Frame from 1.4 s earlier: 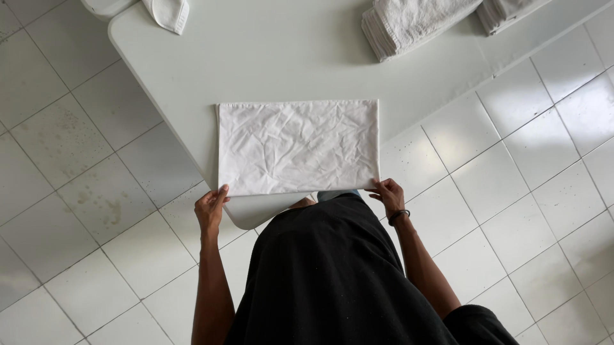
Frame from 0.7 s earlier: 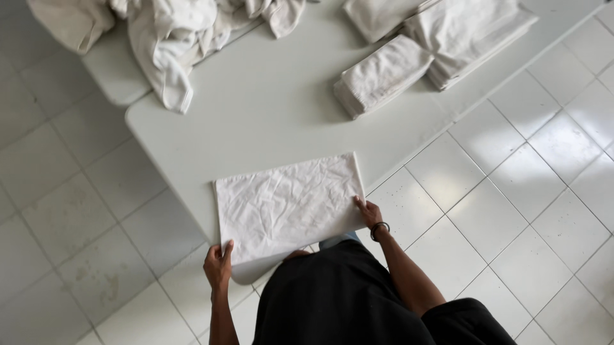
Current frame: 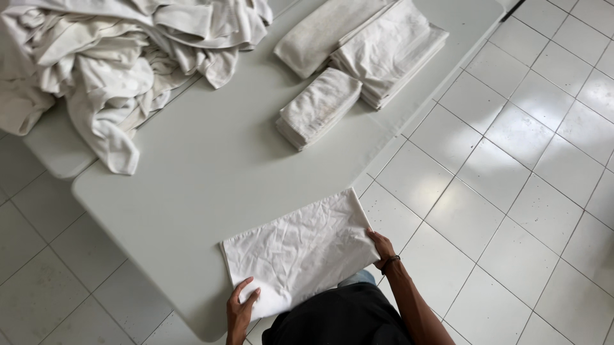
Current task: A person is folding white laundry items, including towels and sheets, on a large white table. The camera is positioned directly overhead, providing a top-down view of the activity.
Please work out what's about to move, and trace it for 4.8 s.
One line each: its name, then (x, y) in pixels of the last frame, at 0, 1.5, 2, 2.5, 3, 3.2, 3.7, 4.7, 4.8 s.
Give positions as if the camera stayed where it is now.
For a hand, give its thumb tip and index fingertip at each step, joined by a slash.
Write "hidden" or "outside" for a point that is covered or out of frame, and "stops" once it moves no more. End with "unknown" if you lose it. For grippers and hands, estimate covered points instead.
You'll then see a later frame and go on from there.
folded white pillowcase: (300, 252) (453, 128) (418, 31) (386, 50) stops
left hand: (260, 293)/(255, 282) (402, 132)/(381, 124) (403, 45)/(370, 39) (387, 68)/(369, 65) (390, 68)/(373, 64) (420, 48)/(406, 34) (394, 60)/(368, 59) (387, 178)/(365, 158) (384, 184)/(358, 174)
right hand: (365, 229)/(365, 237) (519, 102)/(512, 102) outside (428, 11)/(430, 22) (435, 26)/(439, 7) (417, 47)/(407, 36) (419, 19)/(411, 8) (383, 100)/(369, 88) (371, 126)/(358, 115)

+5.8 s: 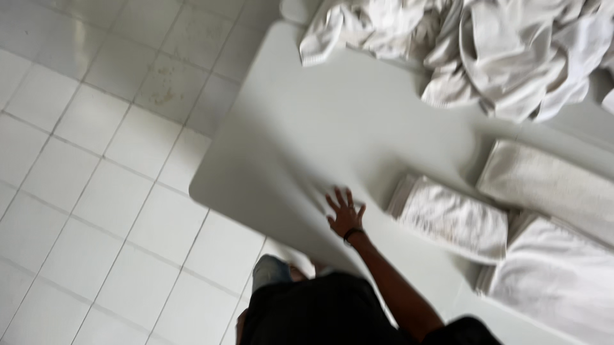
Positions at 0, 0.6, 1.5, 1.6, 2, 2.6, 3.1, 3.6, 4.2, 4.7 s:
white terry hand towel: hidden hidden hidden hidden hidden hidden outside (409, 54) (360, 121) (335, 126)
crumpled white cloth: hidden (362, 1) outside outside (379, 12) (368, 30) stops
left hand: (260, 311)/(258, 299) (272, 179)/(272, 175) (374, 23)/outside (361, 8)/outside (372, 44)/(370, 37) outside (469, 3)/outside unknown
right hand: (327, 219)/(322, 196) (291, 200)/(323, 168) (287, 192)/(329, 160) (287, 191)/(330, 160) (289, 193)/(330, 162) (289, 194)/(330, 165) (287, 195)/(329, 166) (289, 190)/(329, 161) (295, 192)/(323, 165) (336, 184)/(330, 181)

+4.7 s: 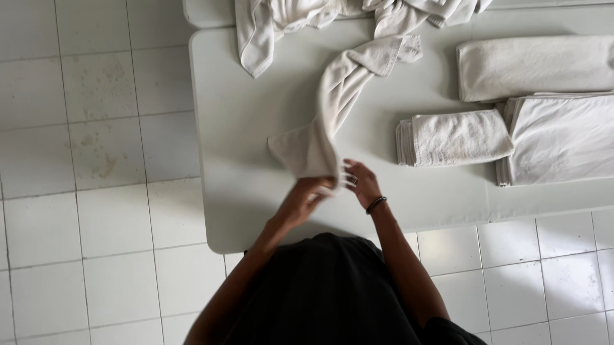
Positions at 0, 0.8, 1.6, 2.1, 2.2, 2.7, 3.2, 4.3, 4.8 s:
white terry hand towel: (331, 110) (350, 150) (322, 168) (312, 174) (310, 173) (307, 172) (318, 163) (323, 138) (325, 157)
left hand: (337, 199)/(334, 189) (296, 179)/(291, 172) (314, 167)/(297, 157) (280, 185)/(274, 192) (278, 181)/(272, 188) (291, 144)/(282, 148) (287, 112)/(277, 121) (278, 180)/(264, 177) (259, 240)/(255, 237)
right hand: (353, 162)/(344, 162) (373, 179)/(374, 185) (337, 165)/(345, 156) (368, 189)/(370, 191) (354, 182)/(358, 183) (333, 169)/(342, 164) (378, 132)/(384, 132) (368, 183)/(381, 176) (383, 205)/(387, 215)

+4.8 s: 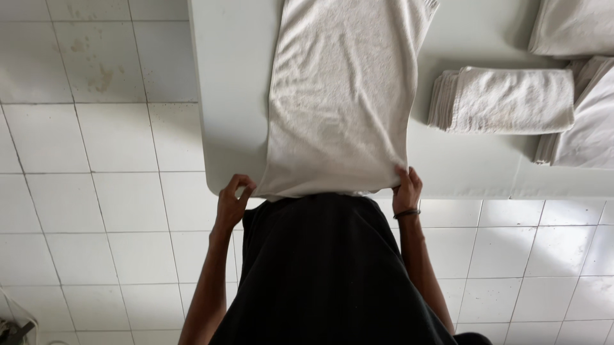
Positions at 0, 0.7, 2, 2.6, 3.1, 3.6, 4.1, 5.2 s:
white terry hand towel: (341, 105) (337, 128) (348, 75) (335, 121) (337, 116) (338, 109) (338, 104) (339, 93)
left hand: (257, 191)/(253, 188) (260, 197)/(261, 190) (282, 126)/(278, 128) (278, 170)/(269, 169) (288, 73)/(272, 64) (289, 46)/(276, 43) (290, 25)/(273, 8) (290, 8)/(281, 17)
right hand: (397, 168)/(399, 180) (403, 182)/(405, 182) (393, 149)/(394, 153) (384, 180)/(391, 181) (394, 97)/(409, 86) (391, 66)/(405, 65) (409, 40)/(432, 19) (413, 40)/(417, 46)

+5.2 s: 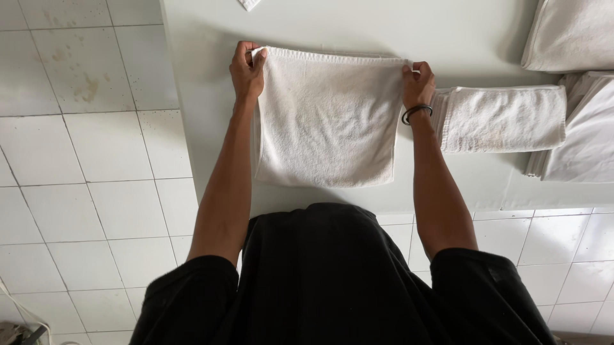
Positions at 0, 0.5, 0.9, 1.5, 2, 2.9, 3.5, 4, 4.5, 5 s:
white terry hand towel: (328, 118) (328, 115) (328, 119) (327, 160) (328, 151) (327, 147) (316, 177) (337, 198) (469, 196) outside
left hand: (272, 37)/(264, 44) (280, 90)/(256, 71) (269, 180)/(257, 182) (256, 215)/(250, 200) (269, 127)/(263, 125) (265, 176)/(259, 178) (261, 180)/(251, 185) (294, 174)/(286, 175) (465, 162)/(447, 150) outside
right hand: (405, 59)/(409, 64) (389, 90)/(411, 79) (382, 176)/(390, 183) (409, 210)/(414, 198) (393, 126)/(399, 127) (389, 172)/(391, 172) (381, 182)/(381, 187) (398, 211)/(394, 212) (527, 225)/(510, 218) outside

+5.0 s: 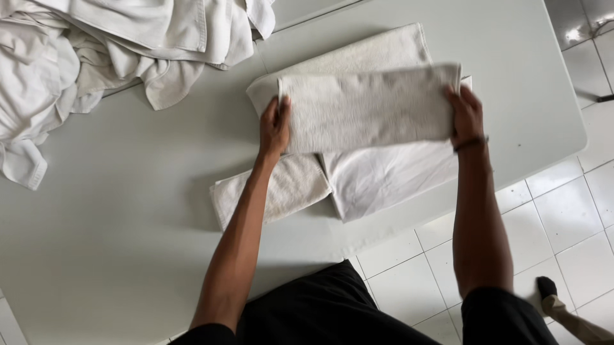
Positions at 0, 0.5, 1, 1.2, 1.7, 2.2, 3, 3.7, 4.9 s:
white terry hand towel: (368, 108) (345, 84) stops
larger white towel: (144, 21) (144, 21) (144, 21) (144, 21) (144, 21) (144, 21) (144, 21) (126, 63) (126, 227)
left hand: (287, 101)/(294, 114) (288, 86)/(286, 98) (287, 179)/(266, 159) (275, 250)/(260, 227) (204, 319)/(187, 294) (176, 327)/(165, 298) (180, 139)/(173, 116) (24, 109)/(38, 107) outside/(113, 343)
right hand: (443, 87)/(444, 86) (396, 50)/(405, 52) (336, 96)/(349, 60) (280, 141)/(280, 112) (193, 275)/(182, 259) (216, 293)/(188, 265) (183, 278)/(164, 239) (180, 281)/(157, 235) (83, 308)/(89, 292)

